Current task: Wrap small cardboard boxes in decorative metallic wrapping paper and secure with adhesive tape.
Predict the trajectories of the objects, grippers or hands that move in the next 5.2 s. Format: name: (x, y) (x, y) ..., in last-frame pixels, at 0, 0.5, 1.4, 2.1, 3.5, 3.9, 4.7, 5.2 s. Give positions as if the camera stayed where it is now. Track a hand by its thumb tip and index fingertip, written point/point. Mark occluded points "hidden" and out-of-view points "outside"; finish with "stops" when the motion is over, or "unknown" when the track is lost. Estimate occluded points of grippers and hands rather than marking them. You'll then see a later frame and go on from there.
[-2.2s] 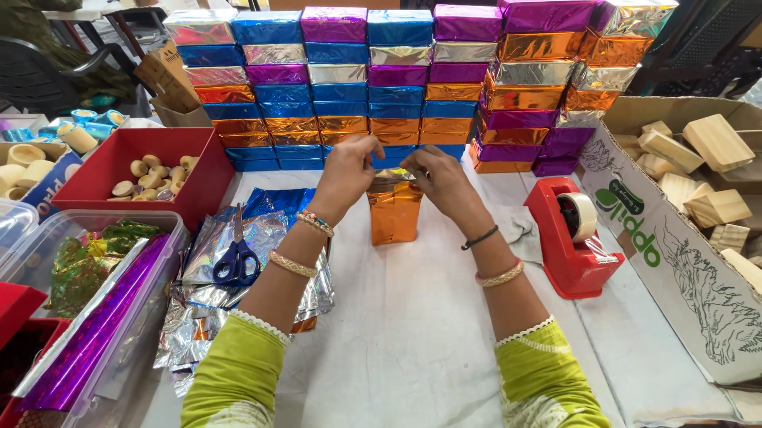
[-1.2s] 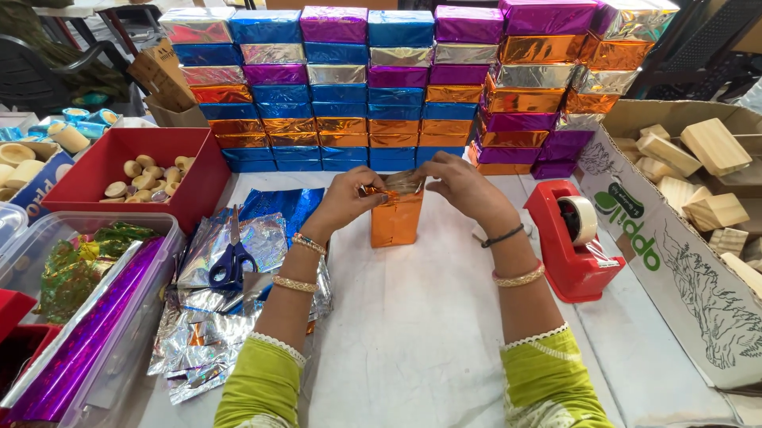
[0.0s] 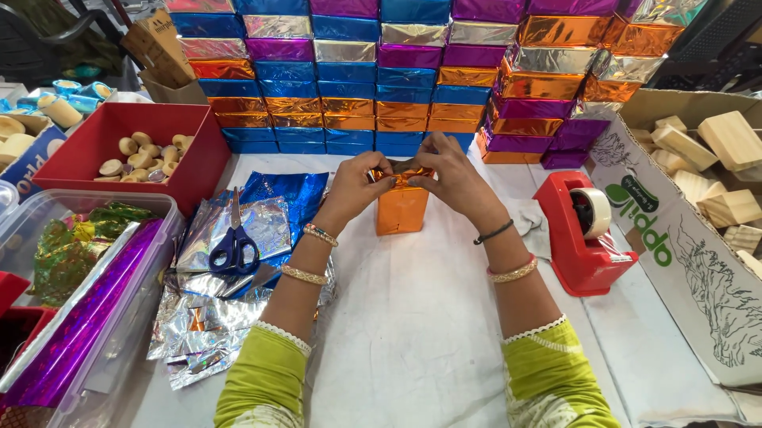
left hand: (393, 181)/(387, 174) (395, 177)/(389, 172) (388, 177)/(374, 159) (398, 182)/(388, 152) (410, 179)/(405, 164) stops
right hand: (410, 186)/(413, 171) (406, 183)/(414, 170) (406, 181)/(408, 163) (405, 181)/(410, 164) (424, 176)/(432, 157) (426, 173)/(439, 153) (411, 174)/(415, 157) (416, 186)/(411, 167)

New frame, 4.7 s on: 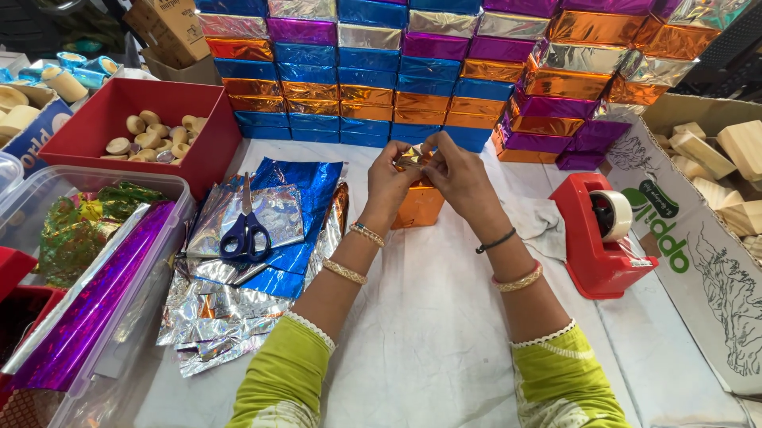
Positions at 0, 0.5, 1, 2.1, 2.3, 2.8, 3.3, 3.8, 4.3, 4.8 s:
left hand: (423, 171)/(416, 154) (420, 170)/(415, 154) (410, 162)/(400, 146) (401, 182)/(389, 175) (401, 178)/(395, 172) (407, 179)/(405, 174) (409, 184)/(408, 177) (403, 179)/(395, 158) (404, 182)/(406, 161) (407, 190)/(417, 167)
right hand: (424, 169)/(429, 151) (429, 181)/(425, 161) (428, 181)/(424, 162) (421, 194)/(413, 175) (421, 194)/(412, 175) (426, 188)/(422, 162) (431, 184)/(422, 165) (433, 189)/(412, 177) (427, 192)/(414, 174) (432, 185)/(417, 153)

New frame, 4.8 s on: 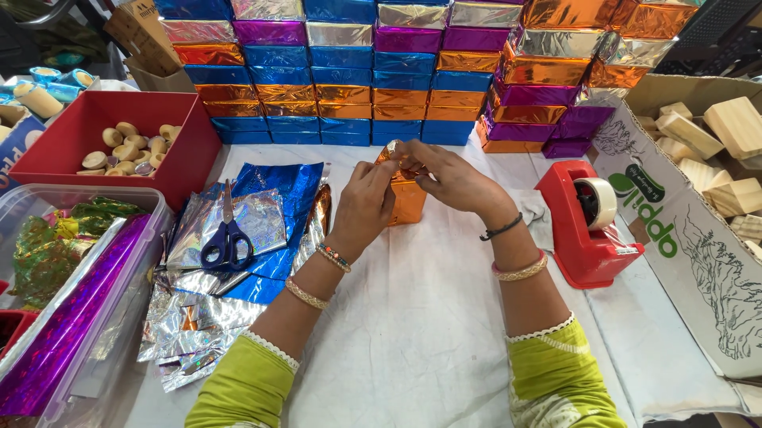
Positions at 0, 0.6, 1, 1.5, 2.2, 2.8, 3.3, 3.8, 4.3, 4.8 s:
left hand: (389, 187)/(397, 163) (380, 194)/(387, 175) (390, 202)/(395, 177) (403, 203)/(409, 163) (396, 191)/(401, 167) (386, 168)/(373, 150) (389, 160)/(382, 139) (381, 151)/(393, 140) (387, 151)/(390, 152) (393, 134)/(393, 124)
right hand: (415, 180)/(397, 148) (416, 186)/(398, 172) (419, 185)/(395, 168) (420, 172)/(403, 147) (417, 161)/(419, 143) (407, 172)/(413, 157) (409, 168)/(410, 158) (403, 180)/(394, 171) stops

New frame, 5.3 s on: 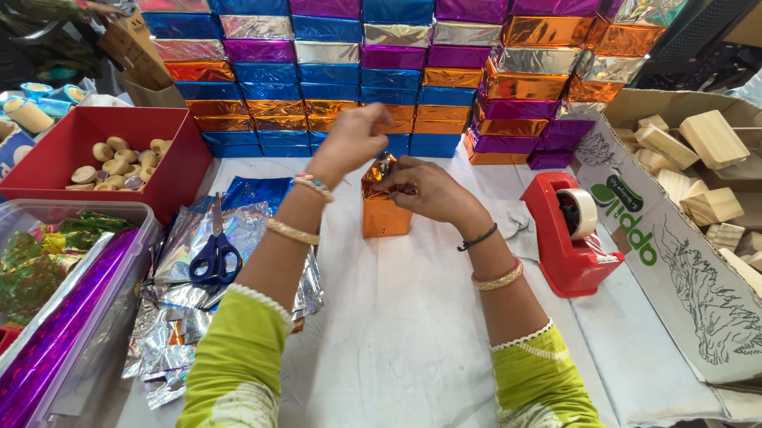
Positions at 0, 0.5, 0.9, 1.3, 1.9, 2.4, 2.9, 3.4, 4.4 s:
left hand: (382, 139)/(388, 127) (383, 179)/(379, 179) (383, 176)/(380, 173) (383, 176)/(375, 170) (382, 174)/(377, 170) (379, 176)/(375, 174) (377, 175)/(380, 167) (376, 179)/(383, 175) (382, 177)/(381, 170)
right hand: (394, 199)/(378, 186) (397, 193)/(387, 179) (398, 185)/(394, 174) (402, 176)/(400, 160) (394, 175)/(394, 157) (392, 176)/(394, 168) (393, 176)/(400, 169) (402, 171)/(403, 169) (398, 174)/(395, 166)

